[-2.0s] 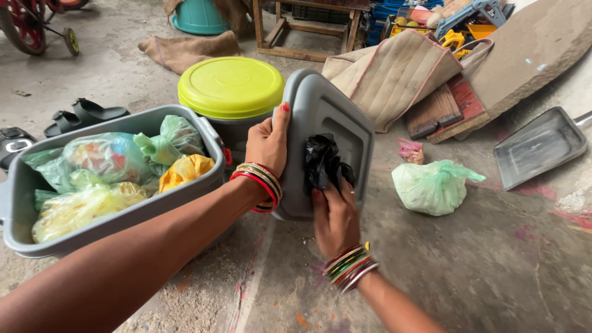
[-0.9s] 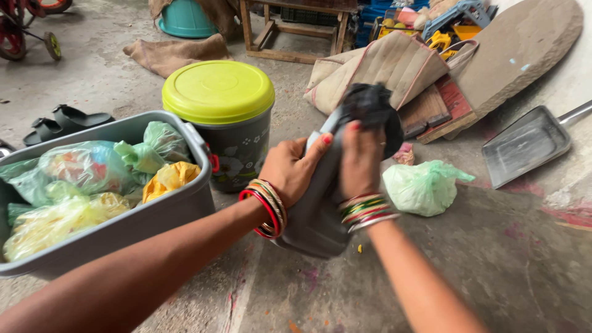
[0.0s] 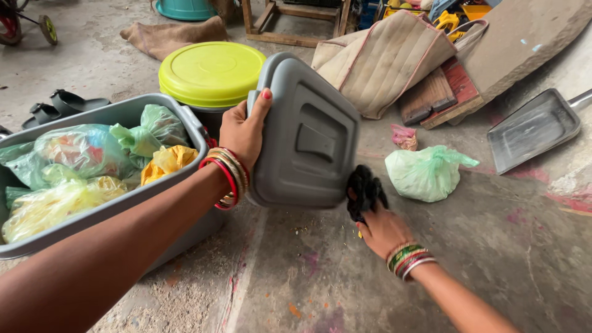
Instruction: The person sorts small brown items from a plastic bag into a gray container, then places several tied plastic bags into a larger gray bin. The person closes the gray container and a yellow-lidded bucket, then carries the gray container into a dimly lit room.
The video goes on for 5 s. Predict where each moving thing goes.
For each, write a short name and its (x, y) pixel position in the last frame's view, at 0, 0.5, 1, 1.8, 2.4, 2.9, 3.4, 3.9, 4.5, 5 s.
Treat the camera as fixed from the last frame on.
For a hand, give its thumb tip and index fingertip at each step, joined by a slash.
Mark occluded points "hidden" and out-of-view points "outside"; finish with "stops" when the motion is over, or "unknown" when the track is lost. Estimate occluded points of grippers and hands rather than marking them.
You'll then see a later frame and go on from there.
gray rectangular lid: (307, 132) (317, 138) (357, 217) (362, 190) (394, 234) stops
crumpled black plastic bag: (365, 191) (484, 255) stops
small pink plastic bag of brown items: (404, 137) (404, 137) (404, 137) (345, 152) (330, 134) (299, 188) (321, 250) (333, 308) (352, 287) (361, 250)
left hand: (267, 90)/(273, 112) (273, 93)/(283, 110) (358, 263)/(359, 240) (330, 255)/(324, 214) (328, 247)/(324, 211) (267, 222)/(296, 227) (296, 271)/(275, 241) (303, 261)/(299, 258) (325, 253)/(312, 257) (332, 235)/(318, 225)
right hand: (357, 219)/(359, 202) (330, 154)/(327, 133) (379, 181)/(366, 186) (333, 164)/(341, 148) (325, 135)/(321, 133) (313, 211)/(313, 209) (324, 229)/(320, 233) (354, 243)/(353, 253) (377, 208)/(364, 211) (365, 195)/(363, 204)

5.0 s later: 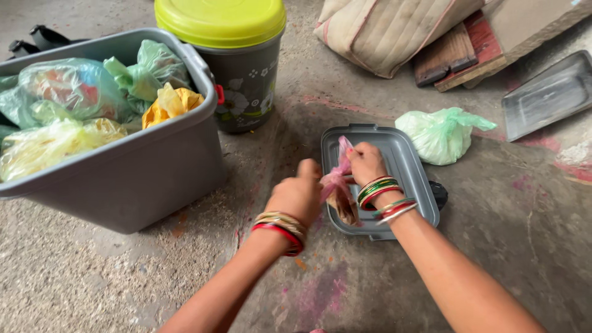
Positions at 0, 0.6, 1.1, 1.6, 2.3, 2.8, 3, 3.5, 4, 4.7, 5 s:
gray rectangular lid: (379, 180) (379, 180) (379, 180) (379, 180) (379, 180) (379, 180) (379, 180) (379, 180) (358, 99) (318, 107) (320, 72)
small pink plastic bag of brown items: (339, 188) (315, 177) (301, 171) (221, 134) (104, 49) (143, 111) (102, 103) stops
left hand: (318, 183)/(307, 175) (273, 185)/(274, 203) (296, 183)/(287, 167) (225, 138)/(225, 134) (159, 51)/(151, 44) (169, 105)/(175, 101) (174, 80)/(171, 89) (269, 148)/(268, 139) (274, 143)/(274, 134) (259, 108)/(260, 100) (252, 80)/(232, 35)
right hand: (351, 149)/(348, 157) (342, 134)/(337, 145) (348, 142)/(336, 145) (272, 119)/(268, 113) (194, 48)/(185, 39) (195, 111)/(188, 106) (208, 69)/(210, 67) (289, 182)/(309, 168) (348, 88)/(358, 102) (367, 77)/(364, 94) (334, 7)/(335, 28)

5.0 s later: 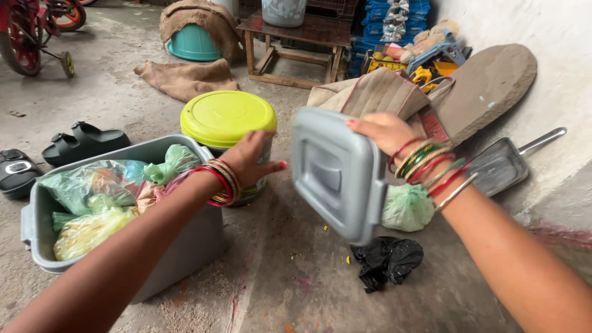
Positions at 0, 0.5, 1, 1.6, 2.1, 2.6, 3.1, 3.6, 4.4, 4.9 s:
gray rectangular lid: (337, 174) (273, 181) (171, 182) (171, 164) (165, 167) (153, 170) (148, 167) (152, 172) (99, 183) (74, 179)
gray container with red latches: (125, 215) (125, 215) (125, 215) (125, 215) (125, 215) (125, 215) (125, 215) (125, 215) (128, 236) (92, 247)
left hand: (284, 168)/(274, 134) (195, 116)/(197, 120) (102, 163)/(60, 159) (119, 151)/(103, 146) (124, 151)/(102, 156) (101, 160)/(103, 193) (100, 158)/(70, 185) (117, 173)/(94, 177) outside (108, 132)/(75, 143)
right hand: (354, 124)/(355, 138) (332, 53)/(326, 74) (230, 135)/(246, 129) (220, 131)/(240, 123) (223, 130)/(242, 130) (213, 138)/(229, 136) (208, 141)/(235, 133) (213, 137)/(236, 142) (178, 129)/(169, 149) (166, 138)/(184, 154)

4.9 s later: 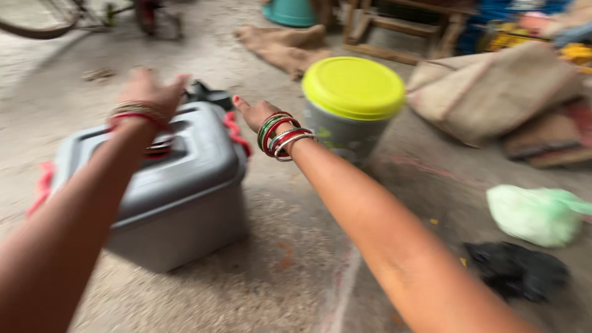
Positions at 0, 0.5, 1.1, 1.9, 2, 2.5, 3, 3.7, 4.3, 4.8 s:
gray floral bucket: (347, 134) (347, 134) (310, 168) (313, 177) (307, 187) (313, 187) (311, 193) stops
round yellow lid: (353, 87) (311, 101) (318, 113) (321, 116) (318, 122) (316, 126) (317, 126) (382, 77) (404, 174) (422, 296)
left hand: (185, 83)/(154, 89) (309, 105)/(285, 96) (305, 120)/(262, 110) (284, 118)/(272, 126) (284, 115)/(273, 126) (295, 126)/(271, 128) (296, 133)/(266, 126) (291, 77)/(283, 91) (406, 163)/(375, 144) (396, 218)/(388, 206)
right hand: (238, 99)/(253, 120) (353, 111)/(359, 111) (351, 116)/(361, 119) (355, 128)/(359, 136) (357, 130)/(362, 139) (345, 122)/(370, 125) (340, 117)/(363, 123) (427, 66)/(421, 75) (412, 184)/(418, 169) (398, 224)/(406, 214)

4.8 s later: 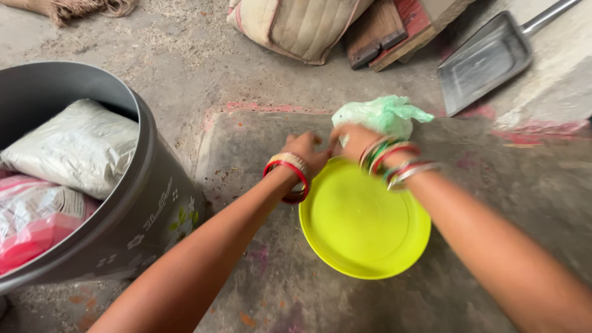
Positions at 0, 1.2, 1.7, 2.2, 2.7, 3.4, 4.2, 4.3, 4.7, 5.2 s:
tied light green plastic bag with white contents: (379, 120) (333, 132) (307, 115) hidden (45, 99) (168, 163) (158, 156) (141, 162) (149, 158) (124, 156)
left hand: (330, 154)/(316, 140) (254, 89)/(249, 117) (124, 33)/(218, 17) unknown
right hand: (333, 159)/(338, 142) (349, 73)/(357, 60) outside unknown

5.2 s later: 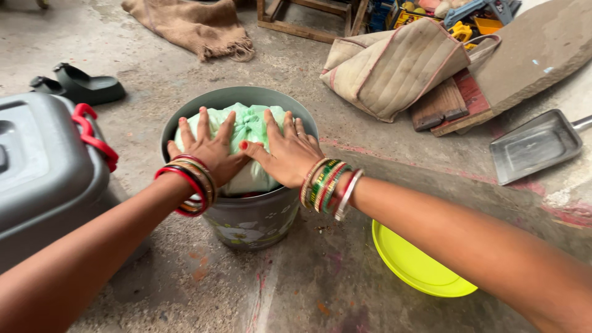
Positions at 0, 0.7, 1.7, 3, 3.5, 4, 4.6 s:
round yellow lid: (426, 252) (426, 252) (344, 162) (191, 119) (186, 139) (199, 145) (185, 132)
tied light green plastic bag with white contents: (237, 150) (182, 157) (182, 157) hidden hidden hidden hidden
left hand: (256, 152)/(232, 113) (310, 170)/(312, 147) (286, 175)/(293, 139) (158, 104)/(111, 118) (149, 103)/(123, 122) (181, 106)/(144, 124) (171, 106)/(133, 103)
right hand: (245, 146)/(271, 109) (319, 159)/(320, 154) (400, 149)/(389, 157) (242, 81)/(268, 89) (217, 83)/(242, 78) (188, 80)/(227, 87) (188, 90)/(211, 73)

